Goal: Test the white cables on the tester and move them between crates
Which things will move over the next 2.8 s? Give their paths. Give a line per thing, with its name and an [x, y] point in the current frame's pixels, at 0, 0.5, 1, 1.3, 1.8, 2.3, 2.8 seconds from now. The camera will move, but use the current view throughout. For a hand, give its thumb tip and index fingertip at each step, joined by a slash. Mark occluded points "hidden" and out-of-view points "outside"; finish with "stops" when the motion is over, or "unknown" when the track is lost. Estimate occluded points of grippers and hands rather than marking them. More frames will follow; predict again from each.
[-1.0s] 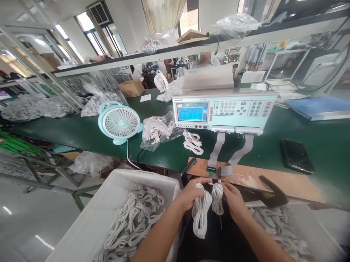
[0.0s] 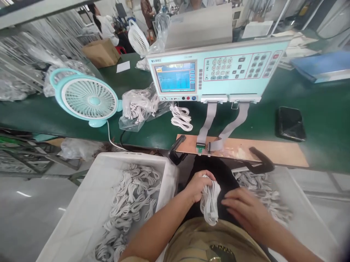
coiled white cable: [213, 202] [208, 210] [211, 201] [214, 179] [210, 171] stops
coiled white cable: [206, 204] [204, 213] [204, 206] [201, 180] [191, 178] [190, 183] [196, 183]
left hand: [212, 186]/[213, 180] [216, 189]/[217, 186] [217, 186]/[216, 180] [207, 178]/[216, 171] [202, 167]/[204, 164] [202, 160]/[203, 167] [200, 157]/[203, 165]

